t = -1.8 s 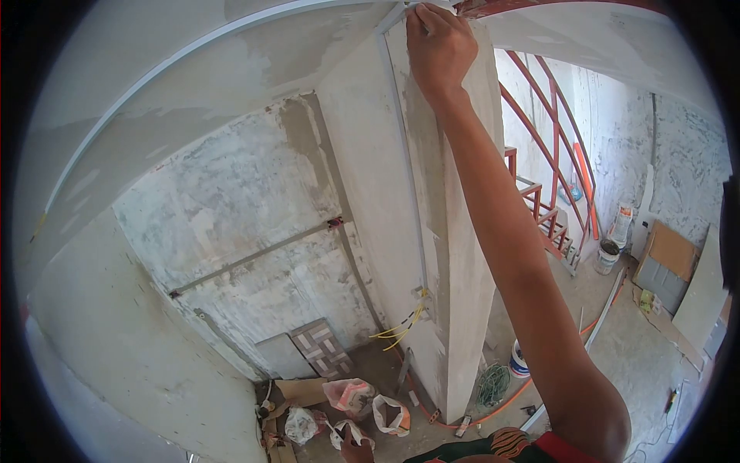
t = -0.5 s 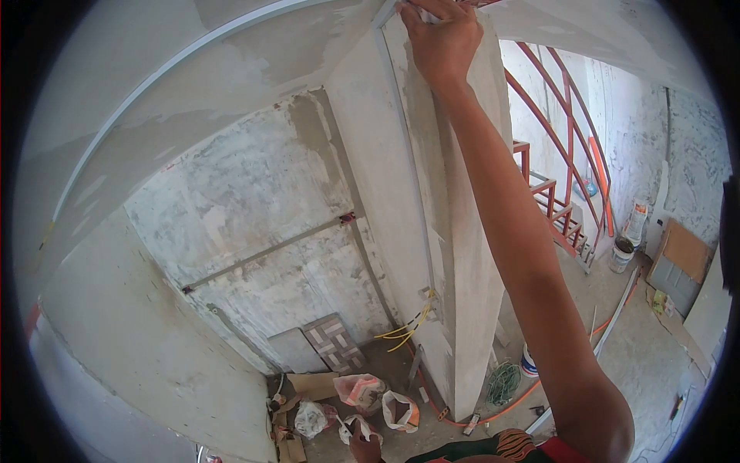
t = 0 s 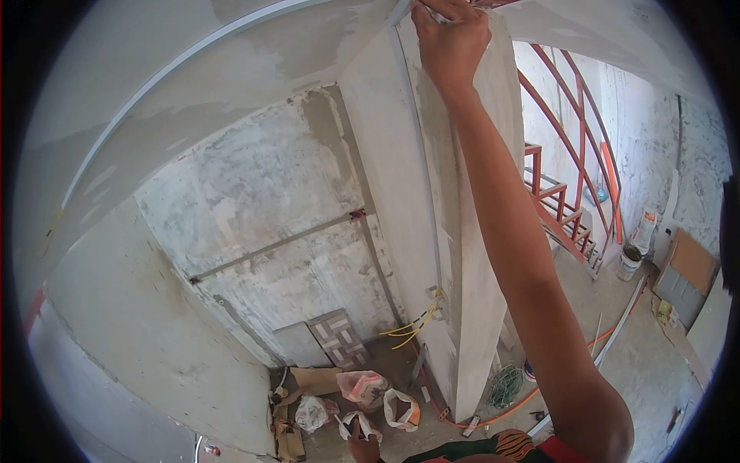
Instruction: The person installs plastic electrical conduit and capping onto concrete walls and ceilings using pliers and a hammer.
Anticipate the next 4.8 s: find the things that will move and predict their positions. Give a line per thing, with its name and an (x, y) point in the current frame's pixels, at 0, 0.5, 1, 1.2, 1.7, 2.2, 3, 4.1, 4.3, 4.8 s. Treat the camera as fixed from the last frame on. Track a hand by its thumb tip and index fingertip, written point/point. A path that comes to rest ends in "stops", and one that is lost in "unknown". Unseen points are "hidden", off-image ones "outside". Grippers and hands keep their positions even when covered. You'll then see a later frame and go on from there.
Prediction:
yellow-handled pliers with a short white plastic strip: (357, 429) (358, 429) (357, 429) (357, 430) (358, 430) (361, 431) (364, 436) (476, 381) (492, 384) (522, 391)
left hand: (372, 437)/(355, 423) (371, 437)/(355, 422) (370, 438)/(354, 423) (371, 439)/(354, 424) (374, 438)/(357, 423) (372, 435)/(359, 422) (376, 441)/(361, 422) (493, 396)/(483, 361) (506, 344)/(474, 285) (508, 47)/(413, 4)
right hand: (424, 6)/outside (430, 3)/outside (427, 2)/(434, 0) (426, 3)/(436, 5) (426, 6)/(433, 5) (429, 5)/outside (430, 9)/(436, 0) (451, 426)/(466, 396) (477, 415)/(491, 396) (508, 419)/(521, 400)

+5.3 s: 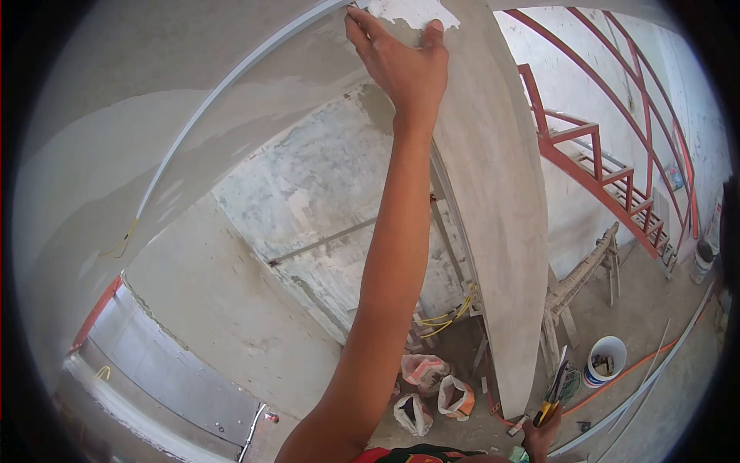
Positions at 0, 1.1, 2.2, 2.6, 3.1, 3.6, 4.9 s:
yellow-handled pliers with a short white plastic strip: (552, 396) (549, 412) (550, 417) (558, 417) (565, 420) (566, 419) (572, 420)
left hand: (423, 25)/(352, 6) (381, 18)/(358, 12) (390, 17)/(352, 8) (389, 18)/(354, 8) (387, 20)/(350, 10) (382, 21)/(350, 7) (378, 21)/(355, 8)
right hand: (527, 424)/(554, 401) (530, 433)/(552, 416) (531, 439)/(557, 424) (530, 440)/(558, 424) (536, 440)/(564, 424) (536, 441)/(567, 426) (543, 440)/(564, 430)

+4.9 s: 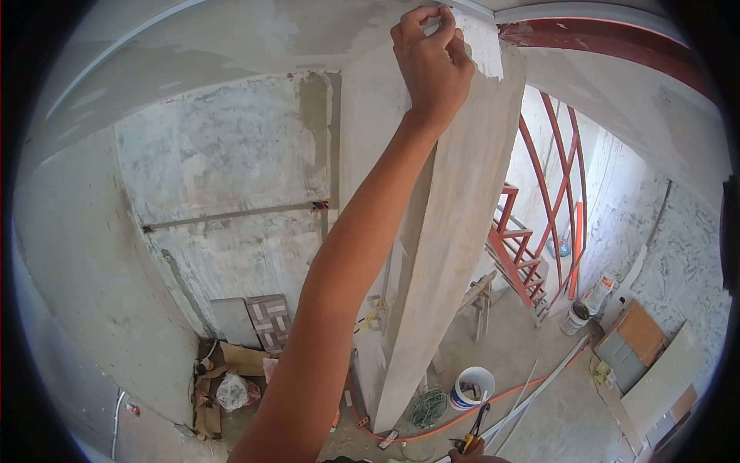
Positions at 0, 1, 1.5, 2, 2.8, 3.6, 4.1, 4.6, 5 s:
yellow-handled pliers with a short white plastic strip: (474, 432) (487, 421) (475, 418) (469, 407) (458, 427) (457, 410) (460, 422) (461, 400) (457, 424)
left hand: (459, 38)/(449, 14) (450, 42)/(443, 14) (463, 44)/(439, 9) (468, 41)/(442, 4) (473, 51)/(440, 4) (483, 48)/(455, 14) (492, 66)/(456, 25) (494, 65)/(464, 29) (494, 68)/(429, 34)
right hand: (450, 449)/(466, 440) (463, 440)/(478, 434) (455, 435)/(470, 432) (452, 430)/(465, 424) (442, 449)/(455, 434) (443, 431)/(459, 419) (444, 442)/(458, 433) (449, 420)/(466, 406) (441, 443)/(461, 428)

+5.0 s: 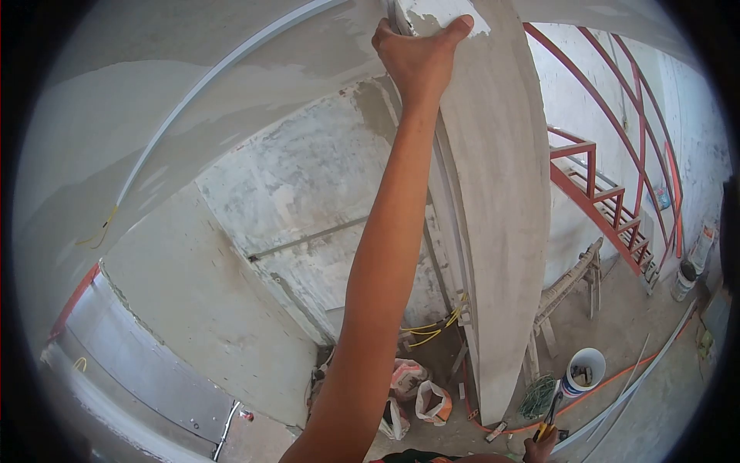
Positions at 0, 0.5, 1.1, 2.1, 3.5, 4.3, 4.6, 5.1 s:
yellow-handled pliers with a short white plastic strip: (548, 419) (551, 417) (551, 429) (536, 429) (425, 406) (477, 349) stops
left hand: (467, 24)/(396, 22) (463, 22)/(405, 9) (457, 24)/(372, 2) (488, 375)/(491, 356) (442, 405)/(433, 397) (496, 346)/(482, 345) (495, 346)/(486, 338) (495, 345)/(481, 347)
right hand: (527, 440)/(552, 423) (530, 439)/(552, 423) (528, 451)/(549, 437) (513, 452)/(535, 438) (442, 44)/(451, 27) (392, 4)/outside (390, 4)/outside (385, 6)/outside

